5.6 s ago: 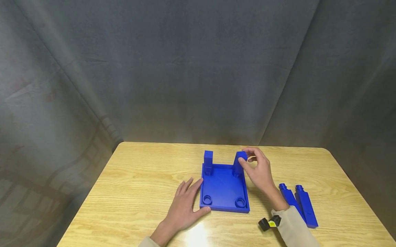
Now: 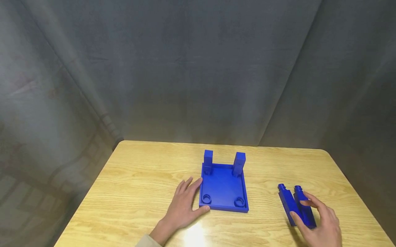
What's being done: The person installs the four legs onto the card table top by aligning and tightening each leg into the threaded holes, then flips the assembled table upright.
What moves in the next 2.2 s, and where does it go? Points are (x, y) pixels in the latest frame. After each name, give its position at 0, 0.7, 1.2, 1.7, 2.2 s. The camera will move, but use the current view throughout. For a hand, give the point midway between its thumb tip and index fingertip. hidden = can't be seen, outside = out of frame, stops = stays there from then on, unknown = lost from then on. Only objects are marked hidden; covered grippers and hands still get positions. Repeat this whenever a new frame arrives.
blue table leg: (289, 204) (287, 205) (279, 206) (279, 209) (285, 209)
right hand: (303, 207) (297, 213) (287, 216) (293, 214) (296, 209)

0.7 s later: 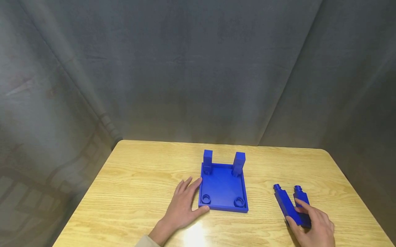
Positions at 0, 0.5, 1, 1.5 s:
blue table leg: (287, 205) (279, 207) (279, 209) (285, 210)
right hand: (297, 213) (286, 216) (292, 214) (296, 209)

